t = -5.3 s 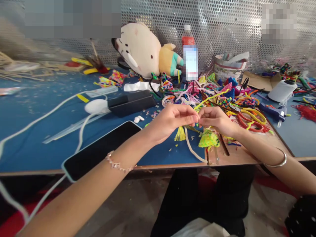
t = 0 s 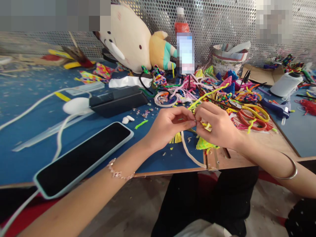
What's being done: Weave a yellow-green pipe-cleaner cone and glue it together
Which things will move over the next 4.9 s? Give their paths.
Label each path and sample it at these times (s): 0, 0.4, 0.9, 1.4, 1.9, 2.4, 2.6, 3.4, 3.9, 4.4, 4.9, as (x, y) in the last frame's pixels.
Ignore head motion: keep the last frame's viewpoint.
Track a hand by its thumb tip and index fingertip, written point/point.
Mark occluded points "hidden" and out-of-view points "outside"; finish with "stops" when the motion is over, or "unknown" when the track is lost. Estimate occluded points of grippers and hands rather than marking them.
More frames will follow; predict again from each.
thin clear beading thread with tiny beads: (196, 119) (195, 118) (195, 118) (192, 121) (193, 117) (194, 114) (194, 114) (191, 121) (190, 123) (190, 126) (191, 128)
left hand: (202, 124)/(193, 122) (202, 122)/(193, 120) (203, 121)/(193, 121) (194, 117)/(196, 126) (189, 114)/(193, 119) (138, 105)/(143, 106) (135, 112)/(140, 114) (183, 130)/(176, 131) (190, 124)/(184, 124) (193, 131)/(187, 127) (193, 131)/(188, 129)
right hand: (199, 121)/(198, 128) (198, 119)/(197, 126) (199, 119)/(197, 126) (191, 123)/(195, 126) (192, 125)/(191, 121) (194, 118)/(195, 118) (194, 117)/(196, 118) (191, 123)/(195, 127) (189, 127)/(192, 128) (193, 128)/(195, 132) (196, 130)/(198, 135)

